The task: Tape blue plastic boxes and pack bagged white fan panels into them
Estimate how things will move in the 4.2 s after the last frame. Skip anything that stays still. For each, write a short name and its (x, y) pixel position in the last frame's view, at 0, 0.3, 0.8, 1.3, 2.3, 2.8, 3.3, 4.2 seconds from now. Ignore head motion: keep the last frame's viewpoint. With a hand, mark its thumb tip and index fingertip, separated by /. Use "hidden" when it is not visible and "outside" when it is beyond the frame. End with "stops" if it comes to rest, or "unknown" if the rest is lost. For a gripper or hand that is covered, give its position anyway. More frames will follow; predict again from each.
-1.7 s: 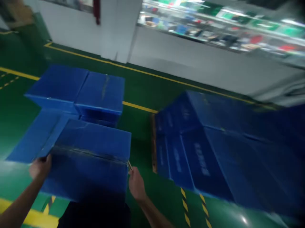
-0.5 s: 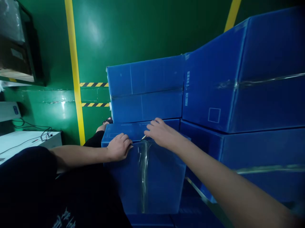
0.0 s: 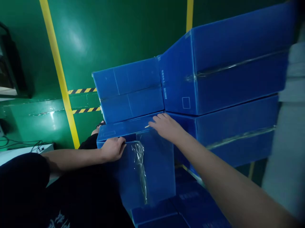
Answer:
blue plastic box: (141, 166) (142, 169) (141, 169) (144, 168) (143, 176) (140, 170) (143, 164) (145, 178)
metal tweezers: (147, 127) (140, 130) (148, 127) (151, 165) (149, 187) (150, 184) (144, 173) (145, 201)
left hand: (125, 145)/(124, 144) (125, 147)/(124, 145) (126, 150)/(125, 145) (129, 146)/(123, 142) (148, 151)/(133, 141) (141, 140)/(135, 142) (141, 139)/(132, 136) (135, 141)/(133, 137)
right hand: (159, 124)/(152, 126) (148, 127)/(144, 128) (152, 122)/(151, 124) (154, 171)/(151, 167) (148, 200)/(148, 188) (151, 184)/(148, 178) (147, 177)/(144, 170) (145, 204)/(139, 194)

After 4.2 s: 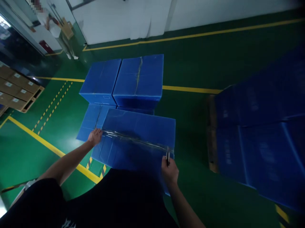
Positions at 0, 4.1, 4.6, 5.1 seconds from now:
blue plastic box: (136, 142) (130, 151) stops
metal tweezers: (168, 156) (164, 93) (154, 94) (162, 88)
strip of clear packing tape: (133, 140) (182, 160) (223, 155) (272, 154)
left hand: (100, 134)/(102, 135) (185, 151)/(192, 157) (226, 161)/(230, 165) (281, 165)/(290, 168)
right hand: (164, 157)/(163, 159) (159, 94)/(162, 95) (157, 93)/(156, 94) (173, 100)/(160, 101)

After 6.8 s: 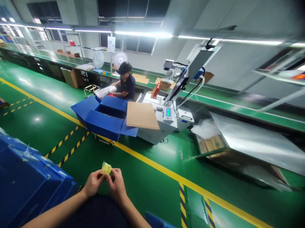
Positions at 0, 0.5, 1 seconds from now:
strip of clear packing tape: (106, 168) (127, 153) (123, 130)
left hand: (107, 175)/(110, 173) (125, 158)/(124, 158) (121, 128)/(122, 131)
right hand: (106, 174)/(107, 169) (126, 149)/(126, 148) (125, 128)/(125, 131)

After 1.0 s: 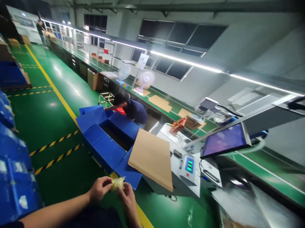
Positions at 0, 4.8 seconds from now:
left hand: (115, 184)/(116, 183) outside

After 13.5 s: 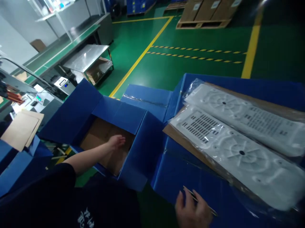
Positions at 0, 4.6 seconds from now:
left hand: (123, 135)/(122, 135) (68, 158)/(72, 161)
right hand: (176, 190)/(179, 186) (163, 110)/(163, 104)

